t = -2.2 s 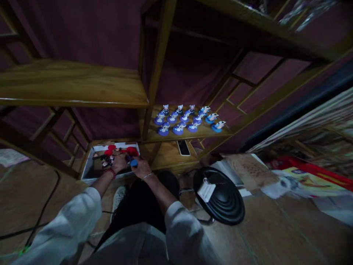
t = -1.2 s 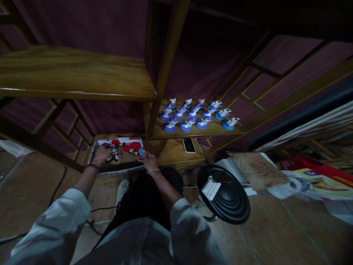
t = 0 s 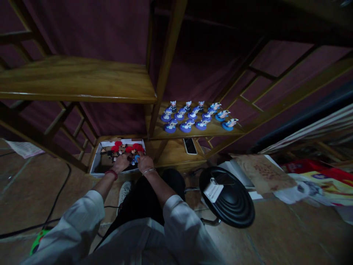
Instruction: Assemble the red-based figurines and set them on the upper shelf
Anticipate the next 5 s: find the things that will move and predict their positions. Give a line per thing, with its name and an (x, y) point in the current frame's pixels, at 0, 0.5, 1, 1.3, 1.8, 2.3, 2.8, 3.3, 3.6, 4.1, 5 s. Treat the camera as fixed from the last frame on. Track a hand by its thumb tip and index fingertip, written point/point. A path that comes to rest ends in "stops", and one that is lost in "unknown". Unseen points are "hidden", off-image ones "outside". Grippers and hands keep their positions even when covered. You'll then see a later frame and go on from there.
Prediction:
round blue figurine base: (137, 158) (137, 159) hidden hidden hidden (141, 154) (149, 160) (162, 166) (171, 171) (183, 178) (190, 182)
small white and purple figurine: hidden hidden (133, 157) (134, 156) (136, 156) (138, 158) (147, 165) (161, 173) (171, 179) (184, 185) (194, 183)
left hand: (128, 160)/(132, 158) (135, 163)/(133, 159) (129, 160)/(131, 156) (131, 158)/(134, 154) (137, 157)/(138, 155) (137, 154)/(141, 152) (146, 166)/(149, 157) (161, 175)/(162, 162) (169, 178)/(173, 166) (181, 184)/(186, 172) (194, 192)/(194, 177)
right hand: (138, 159)/(138, 155) (140, 160)/(137, 155) (141, 160)/(138, 157) (136, 160)/(137, 157) (135, 156)/(136, 155) (139, 154)/(139, 155) (149, 162)/(148, 161) (168, 171)/(164, 170) (178, 178)/(174, 176) (192, 186)/(186, 183) (203, 183)/(196, 182)

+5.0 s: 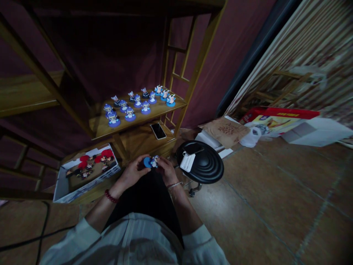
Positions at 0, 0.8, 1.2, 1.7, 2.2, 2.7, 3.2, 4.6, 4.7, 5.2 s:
left hand: (151, 169)/(151, 156) (153, 169)/(152, 157) (152, 169)/(152, 157) (152, 169)/(151, 157) (152, 169)/(151, 157) (152, 170)/(152, 159) (152, 171)/(154, 162) (151, 170)/(153, 168) (151, 170)/(153, 169) (152, 172)/(153, 163)
right hand: (157, 158)/(155, 160) (159, 160)/(160, 154) (156, 161)/(159, 155) (155, 162)/(158, 155) (154, 164)/(157, 157) (155, 165)/(157, 159) (155, 167)/(155, 162) stops

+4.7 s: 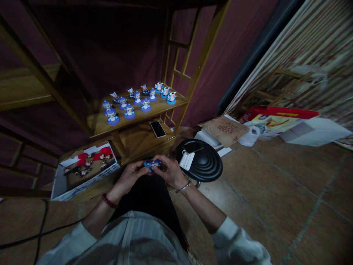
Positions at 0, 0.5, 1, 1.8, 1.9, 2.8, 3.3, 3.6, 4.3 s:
left hand: (150, 169)/(153, 167) (152, 171)/(153, 162) (153, 168)/(154, 158) (149, 167)/(152, 158) (149, 167)/(152, 159) (149, 166)/(153, 163) (149, 167)/(152, 165) (149, 167)/(153, 166) (150, 171)/(153, 169)

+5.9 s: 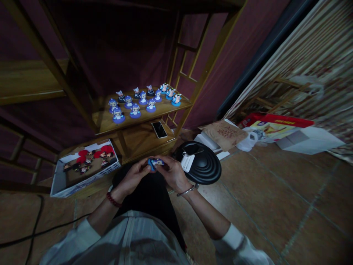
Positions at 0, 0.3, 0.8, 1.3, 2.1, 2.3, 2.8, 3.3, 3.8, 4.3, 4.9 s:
small white and purple figurine: (158, 162) (157, 160) (157, 161) (155, 165) (153, 169) (153, 169) (152, 167) (154, 166) (153, 165) (152, 163) (151, 157)
left hand: (151, 167)/(155, 157) (151, 165)/(155, 158) (144, 157)/(151, 158) (143, 156)/(153, 160) (143, 163)/(150, 163) (143, 164)/(148, 164) (143, 160)/(148, 161) (145, 162)/(150, 160) (151, 171)/(152, 160) (151, 169)/(151, 159) (148, 164)/(150, 156)
right hand: (156, 165)/(152, 158) (157, 164)/(153, 156) (156, 165)/(155, 160) (156, 168)/(150, 162) (157, 174)/(150, 166) (156, 173)/(149, 165) (153, 168)/(148, 163) (153, 169)/(149, 161) (153, 168)/(149, 163) (152, 167)/(148, 163) (151, 160)/(147, 154)

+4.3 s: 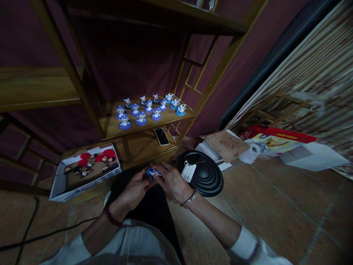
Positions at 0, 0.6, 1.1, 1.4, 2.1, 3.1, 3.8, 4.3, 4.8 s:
round blue figurine base: (150, 174) (150, 169) (150, 166) (153, 159) (163, 154) (174, 133) (175, 124) (174, 117) (172, 116)
small white and purple figurine: (155, 172) (155, 166) (155, 163) (156, 154) (166, 149) (174, 127) (175, 119) (174, 112) (172, 111)
left hand: (154, 179)/(154, 168) (152, 173)/(154, 165) (152, 169)/(153, 161) (155, 161)/(155, 156) (167, 157)/(164, 147) (177, 134)/(172, 130) (179, 128)/(176, 120) (175, 131)/(175, 117) (174, 130)/(175, 116)
right hand: (155, 176)/(151, 171) (154, 169)/(151, 162) (154, 168)/(151, 157) (157, 163)/(158, 150) (168, 154)/(166, 144) (177, 136)/(174, 128) (175, 126)/(174, 121) (174, 120)/(173, 115) (172, 119)/(173, 113)

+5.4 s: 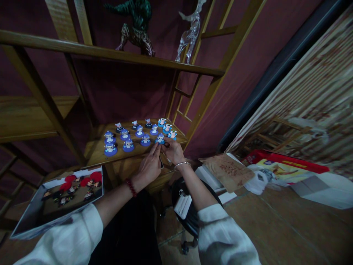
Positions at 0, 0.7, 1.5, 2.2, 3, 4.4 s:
right hand: (161, 146)/(160, 139) (160, 141)/(155, 135) (161, 140)/(157, 138) (161, 140)/(155, 135) (161, 137)/(156, 134) (165, 147)/(163, 142)

